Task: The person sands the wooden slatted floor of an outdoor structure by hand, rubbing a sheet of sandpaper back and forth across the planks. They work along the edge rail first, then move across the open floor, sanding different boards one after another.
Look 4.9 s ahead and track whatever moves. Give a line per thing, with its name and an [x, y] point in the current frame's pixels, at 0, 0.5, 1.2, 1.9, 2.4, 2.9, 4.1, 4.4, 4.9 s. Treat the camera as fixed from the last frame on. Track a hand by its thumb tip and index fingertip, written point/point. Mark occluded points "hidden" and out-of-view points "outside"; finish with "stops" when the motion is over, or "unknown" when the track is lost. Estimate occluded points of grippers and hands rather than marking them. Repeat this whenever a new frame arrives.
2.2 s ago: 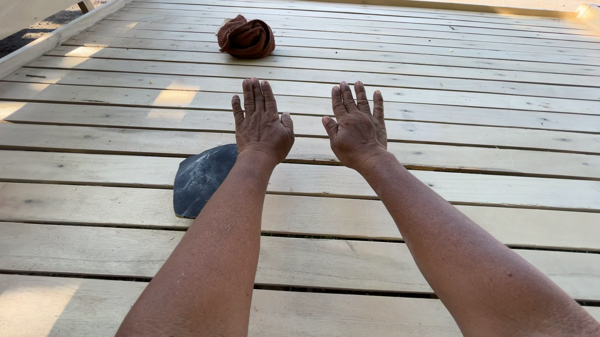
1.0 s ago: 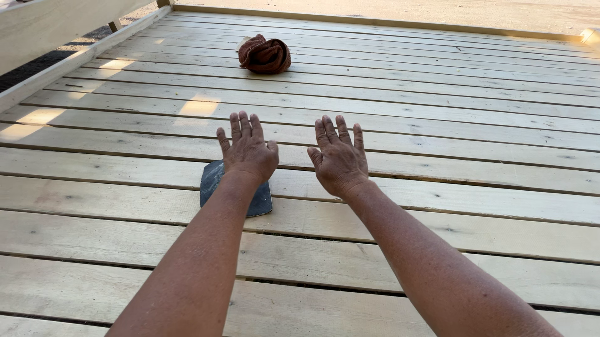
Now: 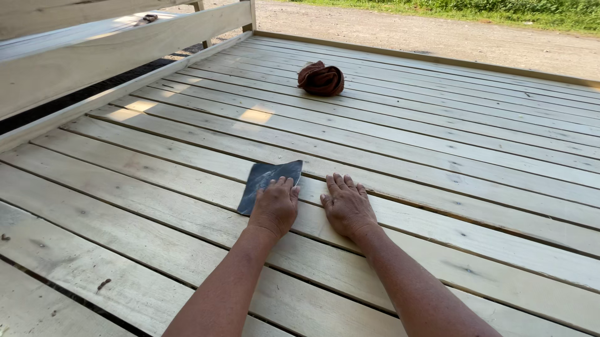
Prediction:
dark gray sandpaper sheet: [268, 180] [300, 172] [332, 182] [228, 151] [257, 161] [314, 156] [270, 132] [341, 158] [300, 150]
left hand: [299, 187]/[290, 181] [263, 154]/[277, 160] [304, 190]/[340, 146] [242, 148]/[249, 126] [185, 140]/[176, 122] [148, 132]/[133, 118] [169, 144]/[168, 127] stops
right hand: [321, 194]/[330, 173] [325, 189]/[321, 157] [351, 194]/[348, 185] [258, 179]/[245, 152] [272, 193]/[270, 165] [307, 167]/[326, 154] [266, 142]/[286, 129] [333, 157]/[362, 148] [296, 161]/[317, 148]

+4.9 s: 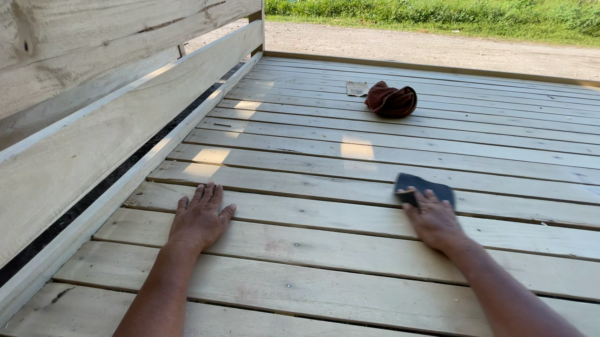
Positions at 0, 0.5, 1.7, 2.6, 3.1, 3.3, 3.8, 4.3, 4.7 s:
dark gray sandpaper sheet: [425, 190] [286, 184] [281, 191] [183, 172] [178, 188] [161, 187] [153, 199] [149, 202] [145, 199]
left hand: [235, 204]/[220, 182] [237, 204]/[220, 183] [309, 201]/[298, 186] [219, 164]/[213, 165] [214, 184]/[210, 169] [193, 183]/[186, 167] [186, 194]/[173, 178] [184, 200]/[166, 182] [178, 191]/[157, 174]
right hand: [403, 201]/[412, 181] [268, 207]/[264, 190] [344, 186]/[347, 177] [339, 195]/[342, 185] [336, 199]/[341, 185] [336, 199]/[340, 185] [335, 201]/[340, 184] [235, 230]/[235, 205] [237, 226]/[236, 203]

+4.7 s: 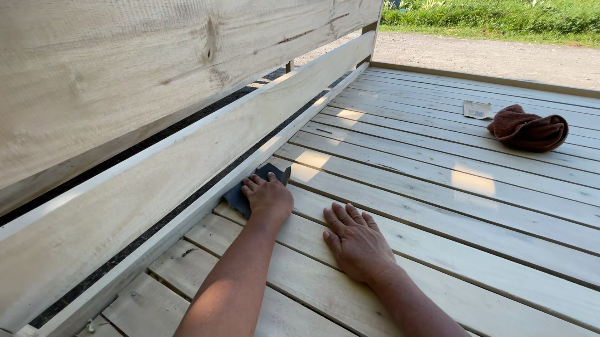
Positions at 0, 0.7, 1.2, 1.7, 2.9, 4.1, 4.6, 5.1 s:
dark gray sandpaper sheet: [253, 186] [263, 221] [266, 223] [256, 211] [293, 220] [285, 182] [293, 174] [278, 167]
left hand: [280, 185]/[266, 167] [292, 224]/[280, 201] [298, 229]/[293, 207] [291, 211]/[285, 194] [294, 250]/[300, 220] [241, 200]/[252, 188] [240, 200]/[250, 191] [236, 192]/[241, 173]
right hand: [326, 232]/[328, 208] [325, 231]/[326, 209] [325, 231]/[326, 209] [326, 230]/[325, 208] [322, 242]/[318, 231] [283, 208]/[281, 202] [274, 200]/[266, 197] [256, 192]/[248, 188]

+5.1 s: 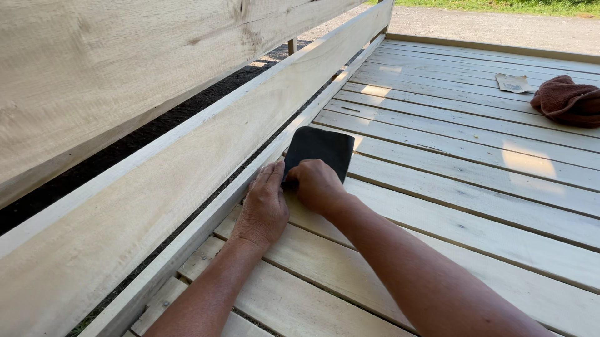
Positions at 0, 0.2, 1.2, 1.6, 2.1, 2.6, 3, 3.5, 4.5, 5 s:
dark gray sandpaper sheet: [320, 154] [353, 162] [326, 154] [341, 158] [366, 165] [352, 169] [315, 158] [343, 165] [339, 156] [330, 159]
left hand: [275, 185]/[278, 162] [272, 187]/[275, 163] [278, 200]/[286, 172] [276, 196]/[280, 168] [277, 193]/[280, 169] [269, 189]/[266, 162] [273, 191]/[272, 163] [265, 193]/[262, 161] [276, 196]/[277, 161] [277, 196]/[274, 159]
right hand: [295, 183]/[286, 179] [331, 195]/[320, 191] [311, 188]/[300, 186] [325, 196]/[318, 193] [348, 203]/[340, 202] [327, 189]/[320, 183] [287, 177]/[284, 172] [317, 190]/[315, 182] [305, 170]/[305, 165] [297, 175]/[295, 168]

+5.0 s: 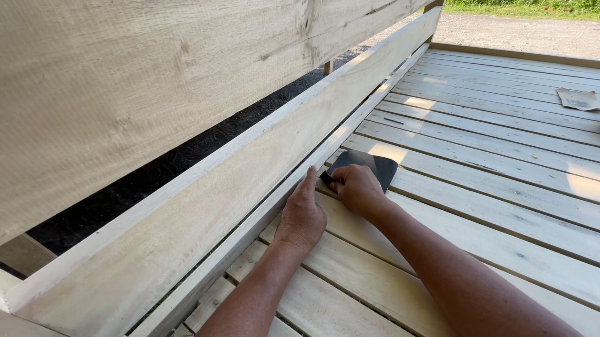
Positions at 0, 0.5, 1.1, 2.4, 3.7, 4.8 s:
dark gray sandpaper sheet: [364, 168] [355, 164] [369, 146] [381, 165] [363, 159] [367, 171]
right hand: [329, 182]/[328, 174] [331, 179]/[325, 174] [336, 166]/[333, 162] [361, 187]/[359, 183] [333, 173]/[328, 168] [347, 198]/[339, 194]

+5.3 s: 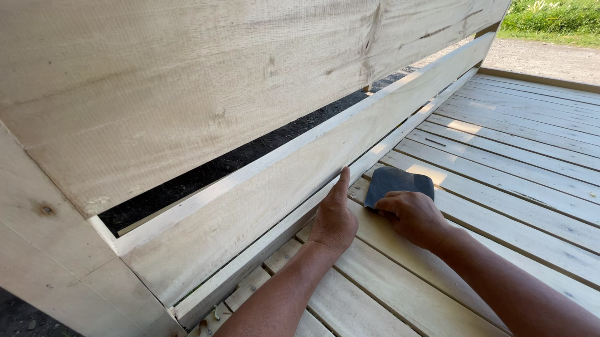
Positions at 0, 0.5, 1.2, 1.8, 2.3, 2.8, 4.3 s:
dark gray sandpaper sheet: [400, 185] [397, 185] [389, 180] [423, 191] [413, 188] [419, 196] [404, 189]
left hand: [340, 204]/[342, 166] [342, 206]/[343, 167] [342, 207]/[346, 167] [342, 211]/[347, 168] [345, 218]/[353, 177] [346, 220]/[352, 180] [347, 215]/[349, 181]
right hand: [381, 213]/[373, 209] [380, 213]/[370, 207] [360, 199]/[354, 198] [401, 212]/[396, 205] [391, 208]/[388, 201] [400, 225]/[394, 220] [368, 211]/[370, 213]

